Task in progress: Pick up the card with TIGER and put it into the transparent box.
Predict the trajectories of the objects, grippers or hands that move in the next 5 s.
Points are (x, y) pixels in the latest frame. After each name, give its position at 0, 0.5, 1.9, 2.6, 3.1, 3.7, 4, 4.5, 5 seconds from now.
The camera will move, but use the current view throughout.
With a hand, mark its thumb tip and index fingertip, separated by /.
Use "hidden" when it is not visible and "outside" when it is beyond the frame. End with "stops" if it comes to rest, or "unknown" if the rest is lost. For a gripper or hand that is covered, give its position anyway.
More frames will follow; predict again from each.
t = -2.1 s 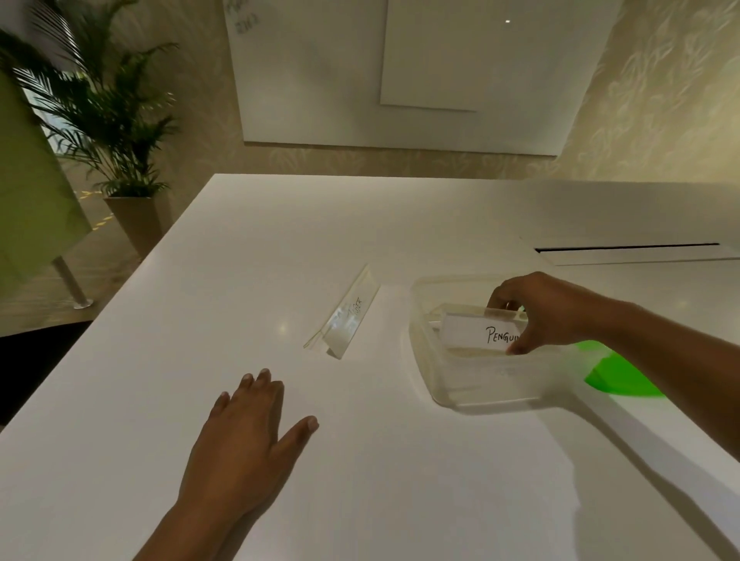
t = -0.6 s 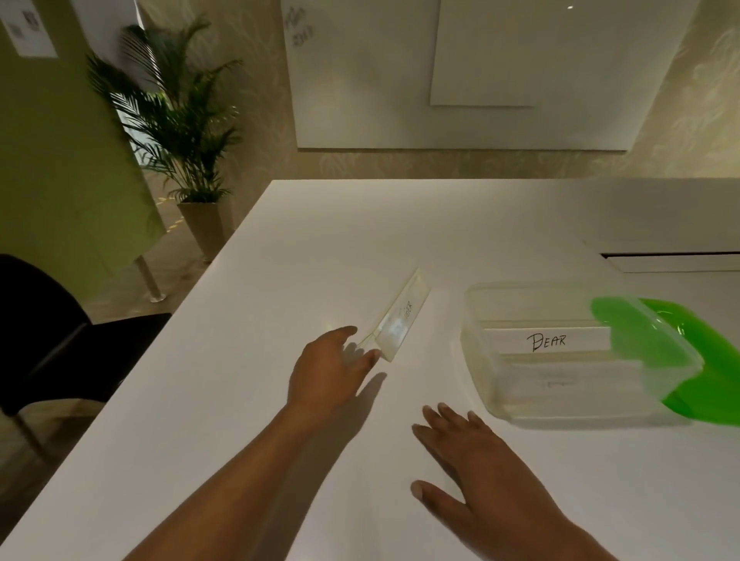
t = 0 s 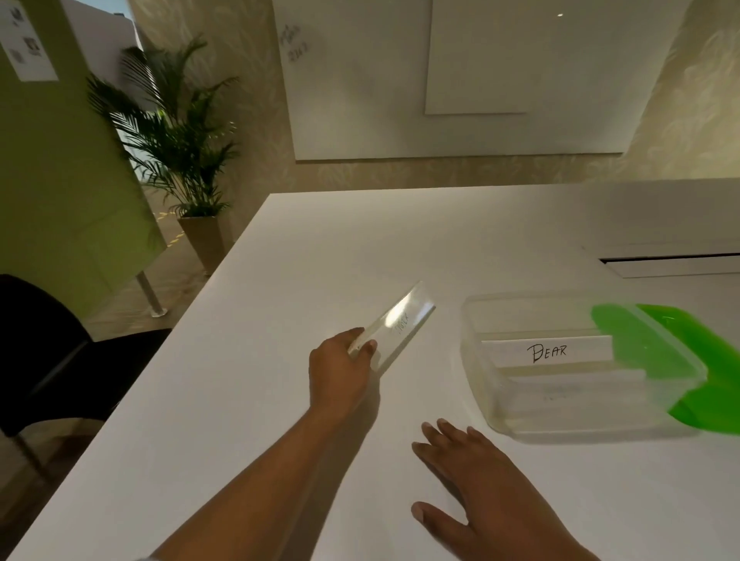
TIGER name card: (397, 326) (328, 366) (427, 425) (431, 446) (496, 456) (554, 326) (538, 339) (534, 349) (553, 348)
left hand: (369, 340)/(369, 332) (272, 390)/(272, 379) (347, 459)/(337, 385) (360, 470)/(350, 397) (473, 515)/(433, 373) (366, 430)/(336, 387) stops
right hand: (412, 506)/(402, 431) (410, 506)/(407, 436) (530, 492)/(492, 492) (582, 430)/(532, 330) (527, 523)/(498, 424) (565, 352)/(550, 308) (548, 361)/(529, 315) (542, 362)/(525, 322) (441, 386)/(440, 366)

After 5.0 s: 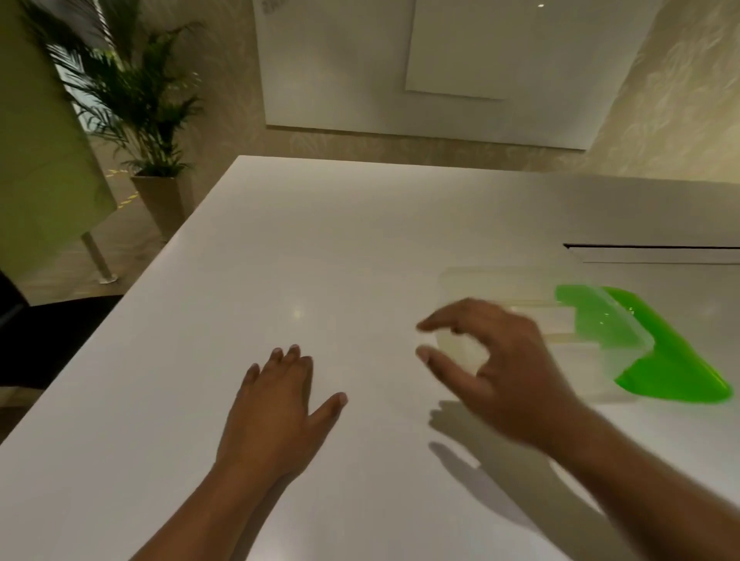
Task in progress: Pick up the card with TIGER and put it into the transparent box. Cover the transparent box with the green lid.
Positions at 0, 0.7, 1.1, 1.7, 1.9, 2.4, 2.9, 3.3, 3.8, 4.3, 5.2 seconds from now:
green plastic lid: (642, 342) (642, 342) (642, 342) (642, 342) (672, 333) (660, 307) (676, 158) (657, 187) (576, 288) (557, 298) (546, 309)
left hand: (342, 390)/(308, 354) (337, 395)/(309, 362) (361, 400)/(333, 354) (436, 380)/(406, 363) (434, 381)/(402, 353) (428, 376)/(398, 343) (494, 235)/(451, 185) (516, 190)/(524, 166) (489, 272)/(498, 290) (486, 283)/(448, 272) (465, 293)/(443, 299)
right hand: (424, 345)/(423, 327) (370, 442)/(377, 384) (387, 448)/(385, 394) (658, 328)/(654, 316) (621, 387)/(625, 367) (668, 346)/(661, 341) outside outside (635, 275)/(634, 247) (604, 271)/(603, 254) (602, 293)/(594, 311)

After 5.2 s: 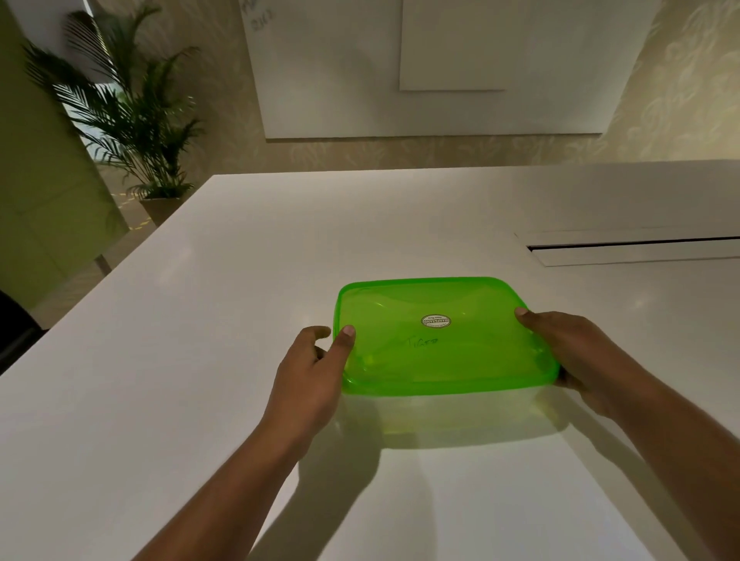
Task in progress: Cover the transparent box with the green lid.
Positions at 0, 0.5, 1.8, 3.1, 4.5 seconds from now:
green plastic lid: (442, 333) (440, 332) (437, 335) (434, 333) (411, 337)
left hand: (344, 322)/(336, 325) (344, 313)/(344, 334) (342, 281)/(348, 320) (345, 306)/(352, 328) (186, 406)/(178, 370)
right hand: (514, 311)/(512, 331) (514, 304)/(513, 331) (502, 278)/(496, 303) (508, 299)/(504, 326) (241, 401)/(280, 351)

